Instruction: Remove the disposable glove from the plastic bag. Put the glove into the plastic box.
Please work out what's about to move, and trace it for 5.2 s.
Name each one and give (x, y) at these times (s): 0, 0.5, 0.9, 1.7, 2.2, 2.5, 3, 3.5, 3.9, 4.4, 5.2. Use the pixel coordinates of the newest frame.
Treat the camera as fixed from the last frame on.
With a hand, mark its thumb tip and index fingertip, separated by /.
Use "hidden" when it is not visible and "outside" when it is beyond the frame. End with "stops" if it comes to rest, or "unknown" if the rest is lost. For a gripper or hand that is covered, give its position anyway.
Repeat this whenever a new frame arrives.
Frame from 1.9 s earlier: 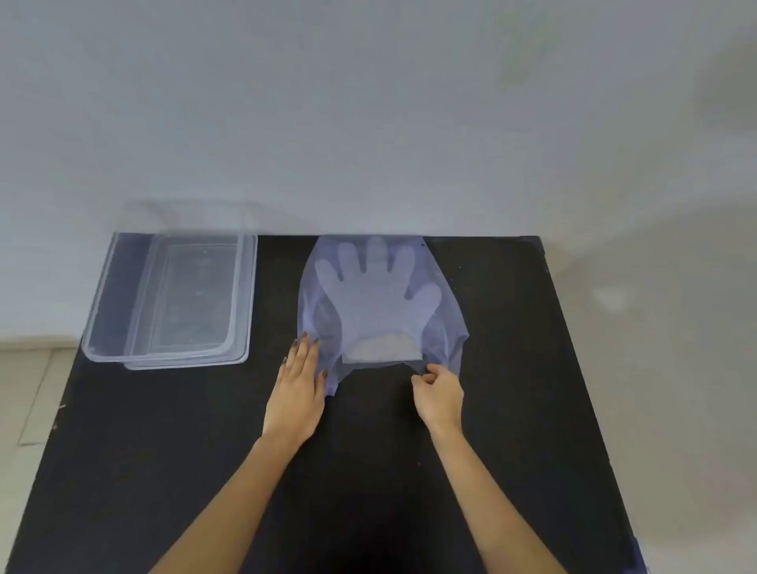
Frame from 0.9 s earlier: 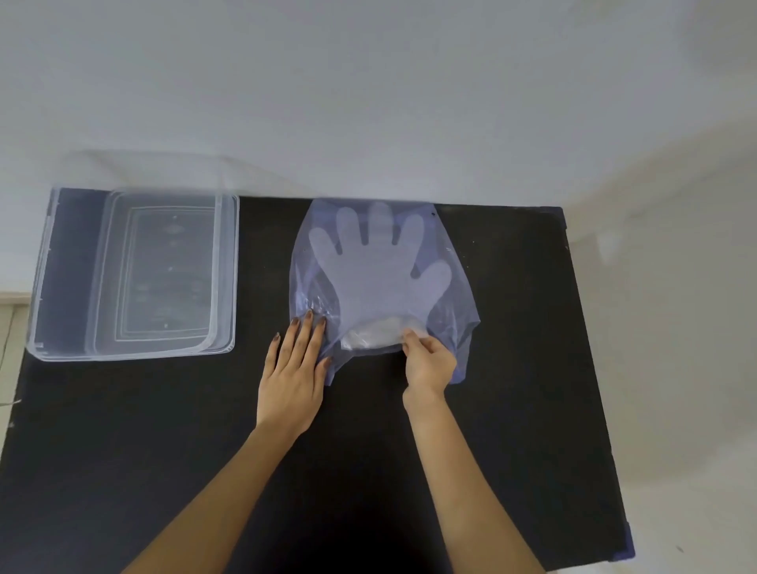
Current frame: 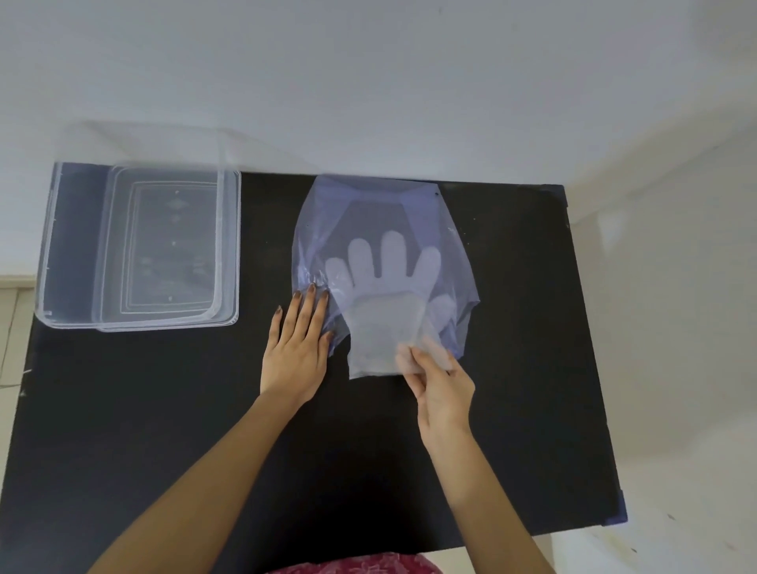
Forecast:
clear disposable plastic glove: (388, 312) (408, 363) (407, 379) (390, 419) (388, 432) (386, 441) (383, 432) stops
left hand: (325, 331)/(317, 292) (337, 343)/(334, 298) (374, 383)/(359, 354) (357, 465)/(338, 413) (347, 468)/(347, 420) (344, 504)/(353, 474) (418, 531)/(421, 502) (418, 507)/(418, 499) (426, 522)/(430, 503) (428, 508)/(432, 503) (423, 514)/(426, 497)
right hand: (412, 351)/(418, 344) (449, 381)/(454, 364) (445, 398)/(450, 375) (426, 477)/(437, 449) (426, 502)/(439, 471) (439, 511)/(449, 489) (455, 517)/(445, 495) (456, 514)/(446, 498) (458, 514)/(448, 499) (457, 513)/(445, 498) (445, 507)/(441, 500)

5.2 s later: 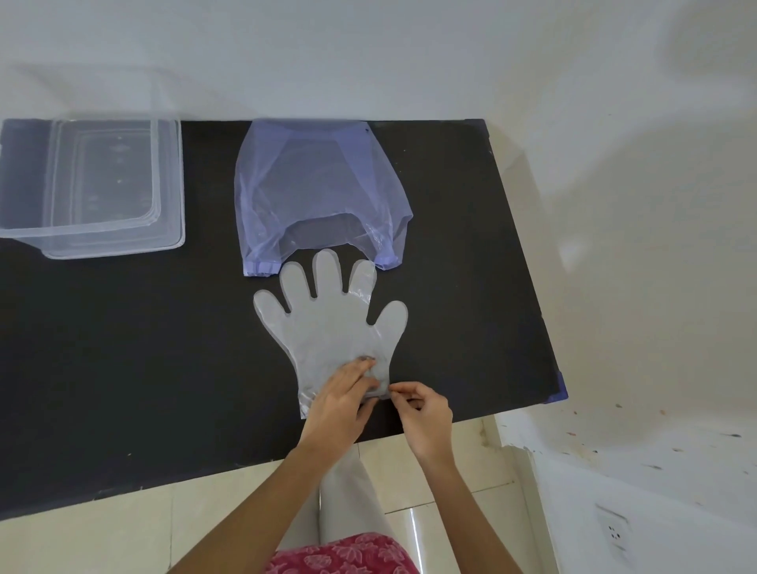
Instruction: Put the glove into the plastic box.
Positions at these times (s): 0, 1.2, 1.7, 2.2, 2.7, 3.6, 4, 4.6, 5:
clear disposable plastic glove: (332, 333) (328, 326) (325, 329) (335, 335) (329, 327) (12, 141) outside (0, 86) (47, 128)
left hand: (375, 402)/(376, 388) (311, 360)/(310, 343) (294, 348)/(298, 343) (308, 369)/(305, 350) (281, 352)/(282, 323) outside outside outside outside
right hand: (394, 391)/(390, 386) (367, 353)/(370, 345) (368, 348)/(370, 343) (375, 346)/(386, 319) (377, 320)/(368, 298) (94, 106)/(101, 84) (57, 91)/(65, 66) (70, 120)/(81, 62) (108, 159)/(103, 113)

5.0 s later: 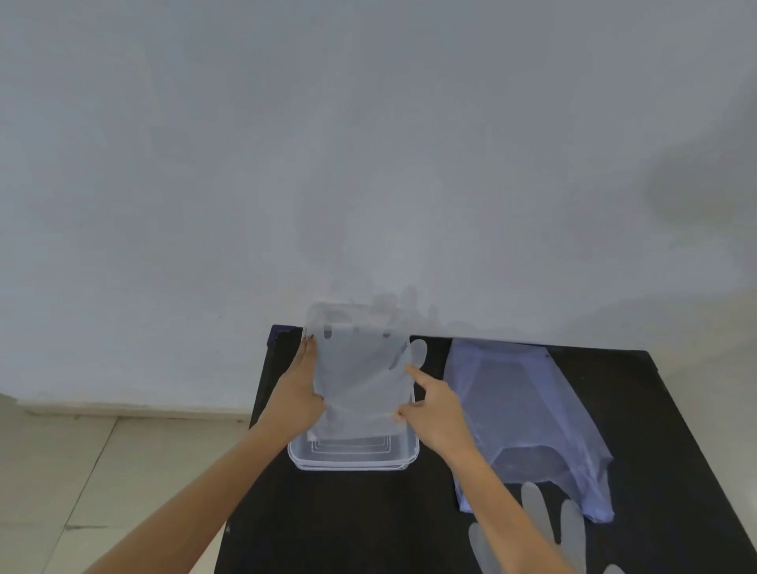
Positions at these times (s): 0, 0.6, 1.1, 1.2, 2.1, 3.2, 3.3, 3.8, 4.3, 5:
clear disposable plastic glove: (361, 376) (360, 385) (359, 388) (359, 387) (354, 390) stops
left hand: (317, 395)/(314, 329) (339, 397)/(317, 346) (349, 409)/(352, 373) (353, 409)/(353, 373) (371, 423)/(379, 383) (391, 428)/(400, 401) (391, 431)/(401, 401) (381, 425)/(385, 389) (376, 426)/(361, 382) (378, 420)/(356, 386)
right hand: (407, 412)/(400, 366) (386, 407)/(381, 386) (375, 413)/(379, 377) (372, 415)/(379, 377) (420, 393)/(413, 380) (408, 404)/(411, 389) stops

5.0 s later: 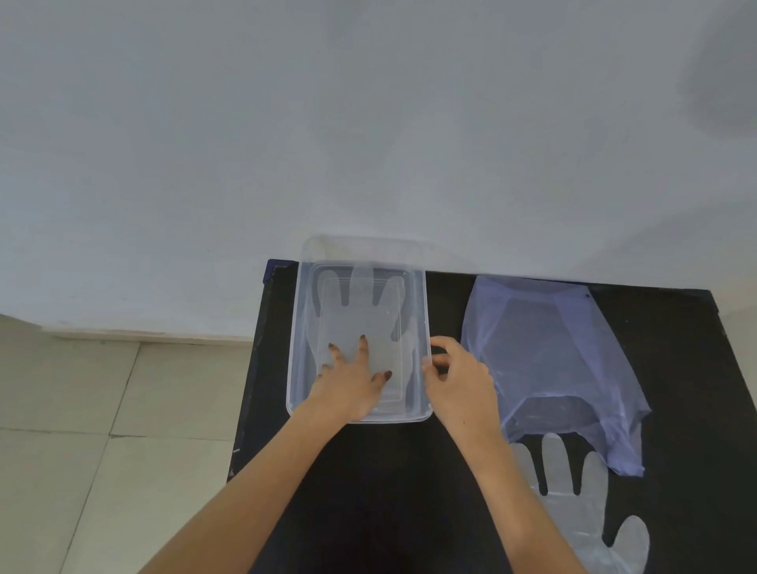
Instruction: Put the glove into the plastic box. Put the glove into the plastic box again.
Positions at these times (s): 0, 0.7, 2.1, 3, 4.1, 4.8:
clear disposable plastic glove: (360, 333) (362, 340) (365, 361) stops
clear disposable plastic glove: (577, 518) (577, 518) (578, 565) outside outside (456, 538)
left hand: (387, 369)/(363, 330) (388, 311)/(372, 274) outside outside outside (390, 548)/(375, 479)
right hand: (424, 359)/(428, 339) (425, 360)/(428, 336) outside outside outside/(701, 560) (541, 557)/(531, 503)

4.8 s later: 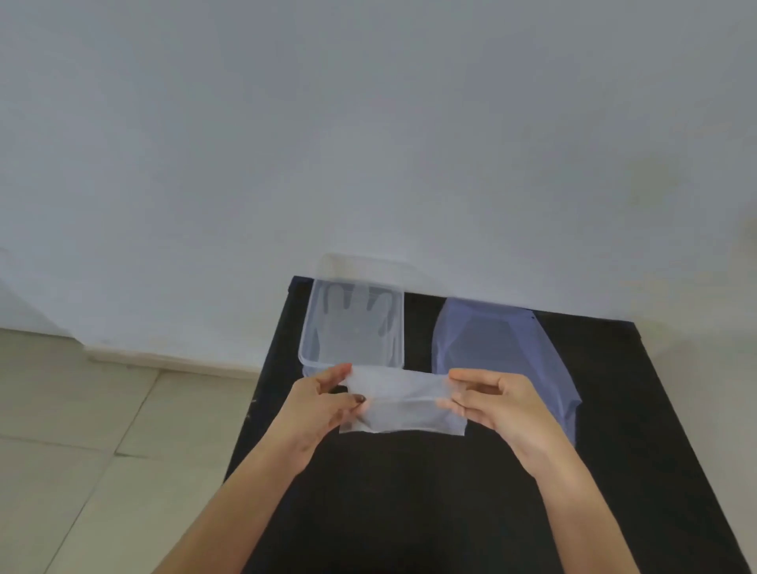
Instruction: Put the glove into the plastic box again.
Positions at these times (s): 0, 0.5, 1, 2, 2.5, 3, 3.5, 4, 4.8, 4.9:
clear disposable plastic glove: (402, 399) (351, 281) (354, 275) (357, 318) (356, 320) (356, 322) (356, 324) (356, 326) stops
left hand: (360, 399)/(355, 367) (321, 289)/(311, 253) (320, 296)/(318, 251) (355, 333)/(349, 295) (354, 338)/(351, 323) (354, 344)/(358, 316) (378, 351)/(389, 333) (378, 358)/(391, 336) (380, 319)/(367, 289) (382, 319)/(368, 291)
right hand: (450, 400)/(450, 379) (383, 292)/(395, 265) (376, 311)/(392, 276) (373, 339)/(374, 333) (367, 347)/(374, 331) (368, 351)/(375, 326) (401, 327)/(401, 319) (403, 338)/(399, 324) stops

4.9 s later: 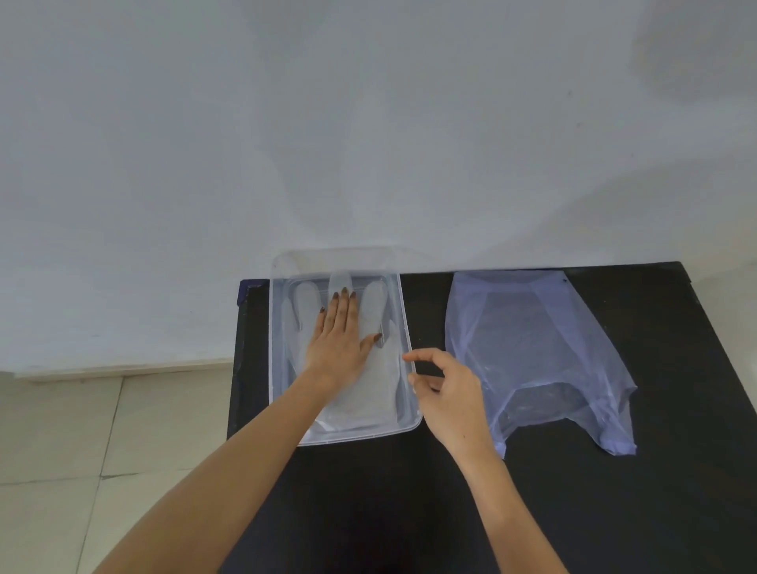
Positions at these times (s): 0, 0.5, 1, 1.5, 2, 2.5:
left hand: (376, 332)/(349, 291) (376, 327)/(350, 287) (391, 346)/(368, 301) (364, 341)/(328, 304) (353, 358)/(337, 319) (348, 391)/(349, 391)

